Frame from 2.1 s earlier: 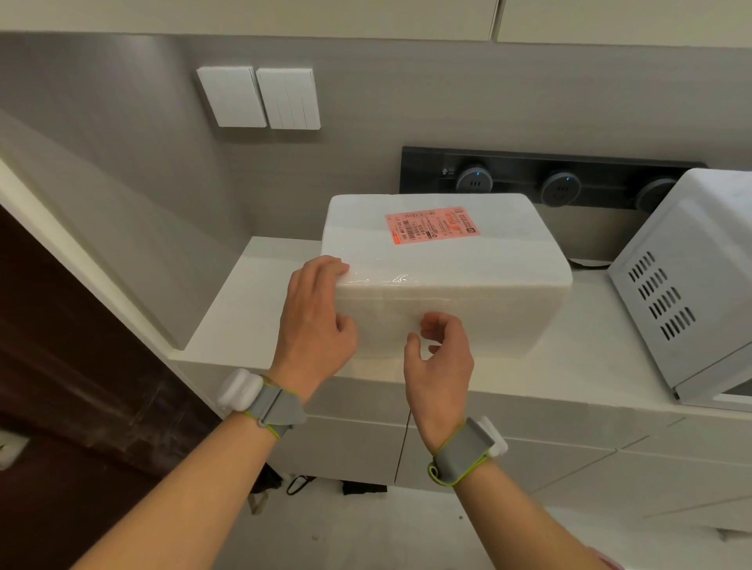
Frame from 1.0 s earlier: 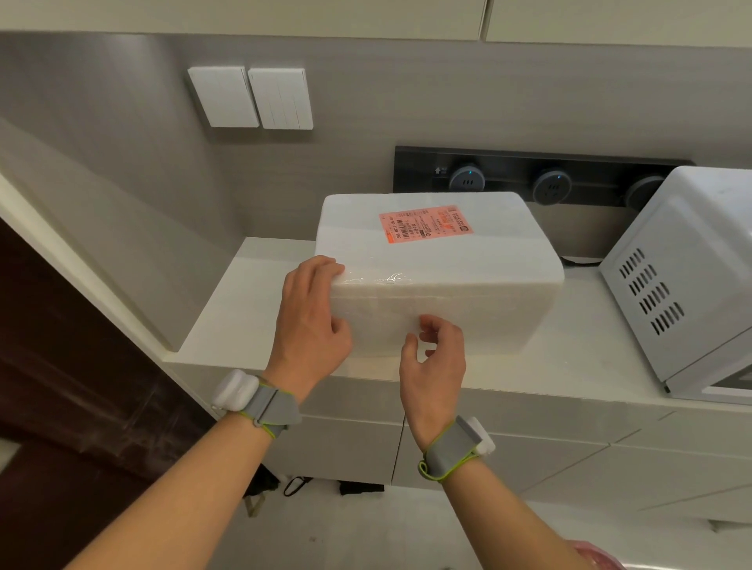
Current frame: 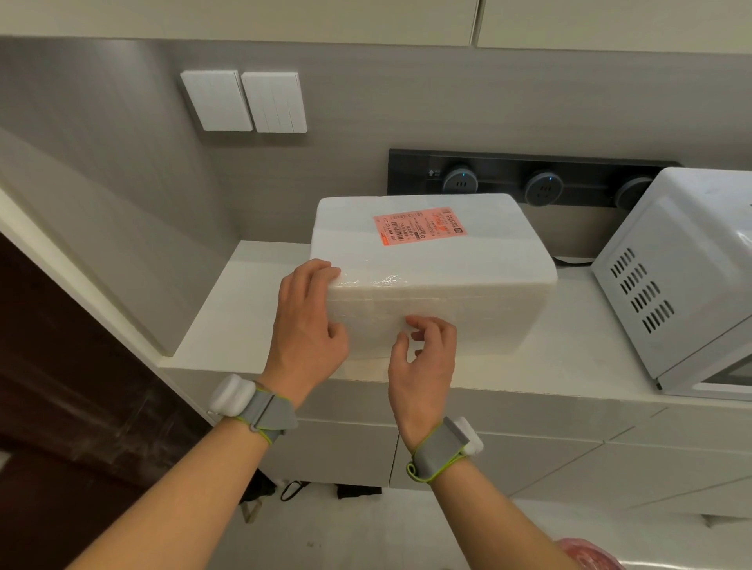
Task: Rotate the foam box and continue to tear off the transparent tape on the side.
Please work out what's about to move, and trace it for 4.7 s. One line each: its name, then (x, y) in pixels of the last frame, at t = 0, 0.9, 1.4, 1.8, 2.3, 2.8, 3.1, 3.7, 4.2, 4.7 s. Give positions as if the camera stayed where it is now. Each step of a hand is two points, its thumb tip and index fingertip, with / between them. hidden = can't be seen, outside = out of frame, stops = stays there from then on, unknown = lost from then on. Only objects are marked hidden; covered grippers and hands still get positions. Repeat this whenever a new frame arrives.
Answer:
strip of clear tape: (396, 294) (396, 293) (396, 294) (399, 285) (411, 221) (468, 316) (518, 391) (550, 380) stops
left hand: (325, 324)/(334, 273) (327, 325)/(335, 272) (369, 320)/(334, 275) (370, 318)/(343, 271) (366, 310)/(342, 265) (476, 331)/(490, 330) (509, 381)/(514, 380) (543, 372)/(532, 359) (545, 373)/(535, 357) (540, 376)/(543, 367)
right hand: (404, 334)/(406, 319) (411, 320)/(413, 319) (405, 323)/(408, 310) (417, 307)/(405, 296) (436, 230)/(422, 217) (496, 350)/(510, 361) (528, 409)/(544, 424) (562, 405)/(566, 423) (559, 404)/(561, 423) (560, 405)/(560, 426)

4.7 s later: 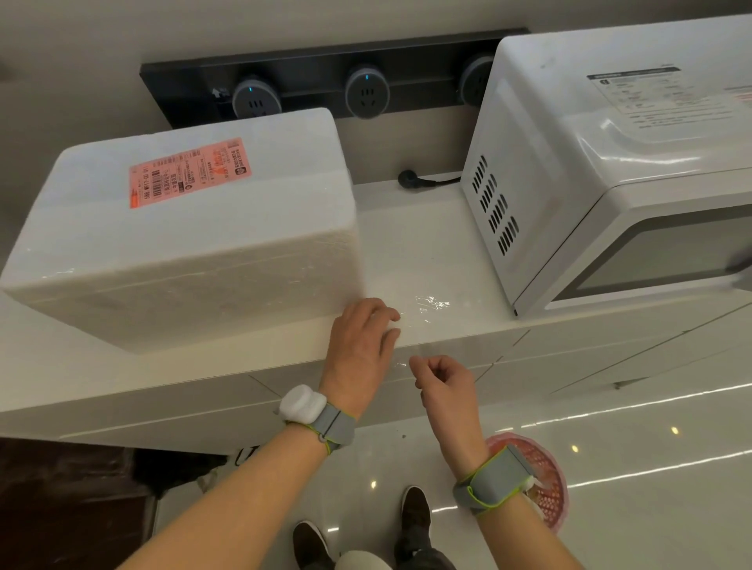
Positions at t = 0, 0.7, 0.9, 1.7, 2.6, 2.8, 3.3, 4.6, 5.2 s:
strip of clear tape: (404, 336) (407, 334) (406, 333) (403, 333) (379, 339) hidden hidden hidden hidden
left hand: (391, 330)/(392, 319) (391, 357)/(400, 313) (393, 361)/(401, 311) (363, 379)/(409, 320) (315, 368)/(348, 325) (219, 360)/(259, 334) outside (10, 306)/(52, 269) (104, 312)/(64, 268)
right hand: (413, 357)/(416, 378) (415, 357)/(413, 378) (417, 356)/(414, 378) (414, 356)/(411, 377) (390, 366)/(389, 391) (266, 310)/(277, 327) (76, 215)/(83, 227) (121, 239)/(105, 231) (121, 228)/(104, 222)

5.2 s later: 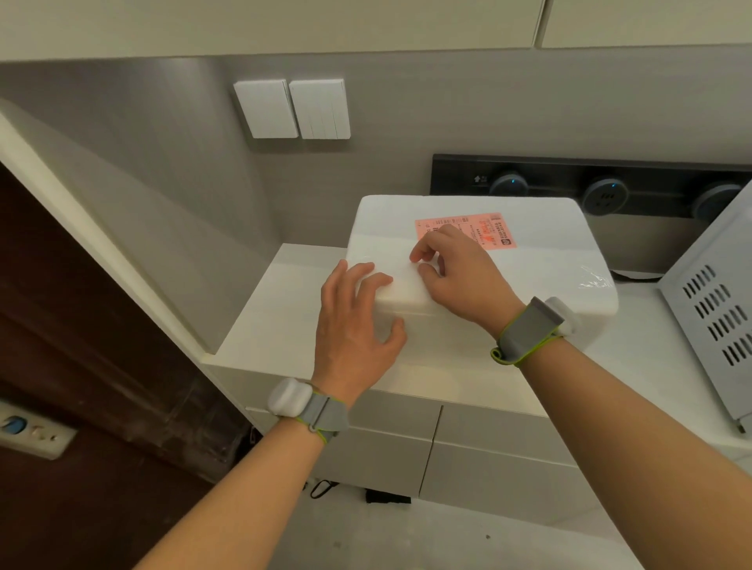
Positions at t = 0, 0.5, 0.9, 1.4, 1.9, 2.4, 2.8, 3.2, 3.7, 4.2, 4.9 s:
left hand: (398, 319)/(386, 282) (387, 321)/(386, 280) (360, 307)/(391, 302) (366, 290)/(388, 300) (367, 292)/(386, 300) (365, 300)/(388, 300) (372, 287)/(392, 300) (370, 293)/(390, 302) (361, 303)/(390, 305) (362, 301)/(386, 306) (407, 320)/(379, 324)

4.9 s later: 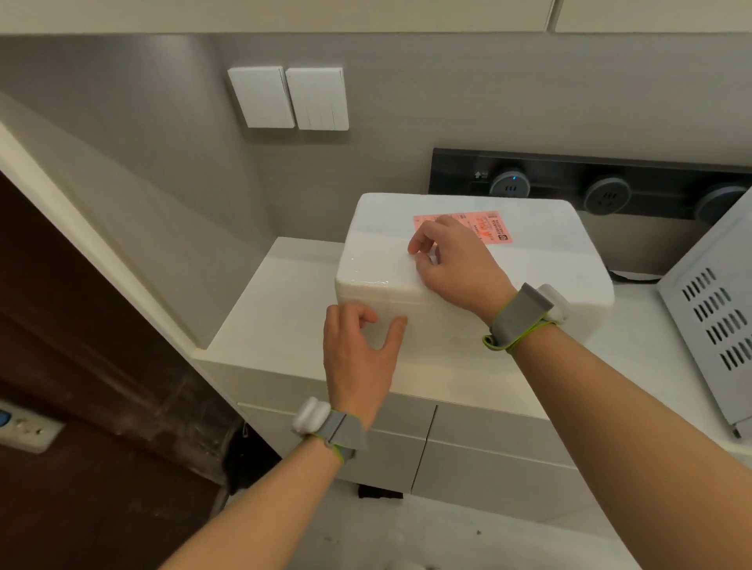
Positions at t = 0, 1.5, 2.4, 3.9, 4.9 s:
strip of clear tape: (371, 288) (370, 302) (358, 236) (545, 422) (548, 417)
left hand: (403, 319)/(375, 323) (366, 311)/(372, 313) (361, 260)/(366, 247) (531, 400)/(529, 402) (546, 391)/(530, 378)
right hand: (422, 253)/(412, 248) (420, 254)/(412, 248) (421, 252)/(411, 249) (545, 438)/(537, 449) (564, 430)/(551, 442)

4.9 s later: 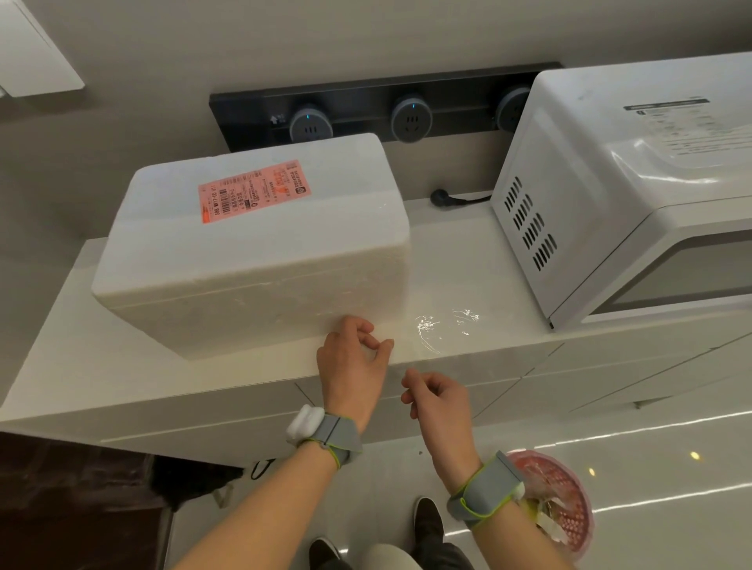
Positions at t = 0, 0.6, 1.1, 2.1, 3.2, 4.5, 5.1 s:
left hand: (390, 338)/(372, 330) (380, 387)/(395, 347) (382, 398)/(407, 340) (202, 327)/(235, 323) (80, 304)/(57, 249) (81, 266)/(81, 241) (298, 195)/(332, 173)
right hand: (411, 369)/(402, 384) (410, 370)/(399, 385) (413, 374)/(401, 393) (272, 295)/(262, 317) (167, 236)/(150, 204) (246, 242)/(228, 221) (423, 212)/(407, 173)

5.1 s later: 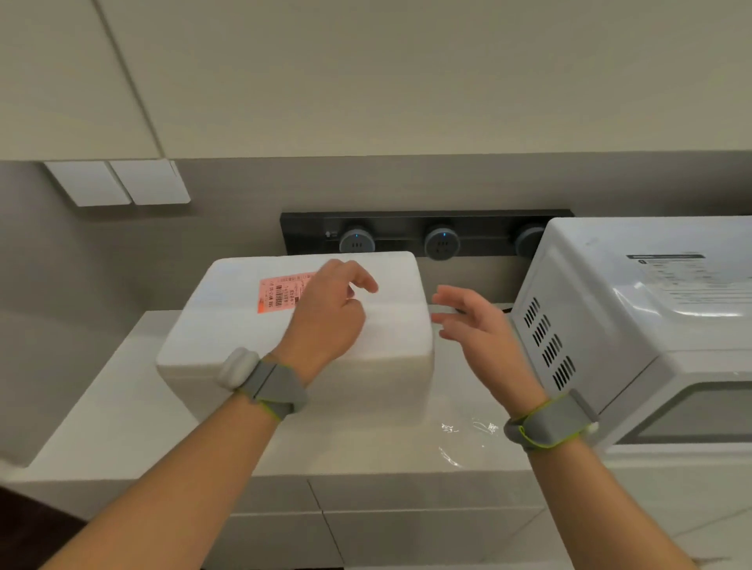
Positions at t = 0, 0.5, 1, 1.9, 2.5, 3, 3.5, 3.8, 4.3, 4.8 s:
left hand: (343, 303)/(375, 288) (353, 310)/(380, 302) stops
right hand: (449, 326)/(437, 291) (430, 318)/(412, 308) (431, 323)/(410, 297) (419, 317)/(406, 316) (433, 318)/(419, 303) (445, 330)/(435, 301) (438, 340)/(432, 316) (437, 332)/(430, 313) (436, 330)/(428, 309) (434, 322)/(429, 315)

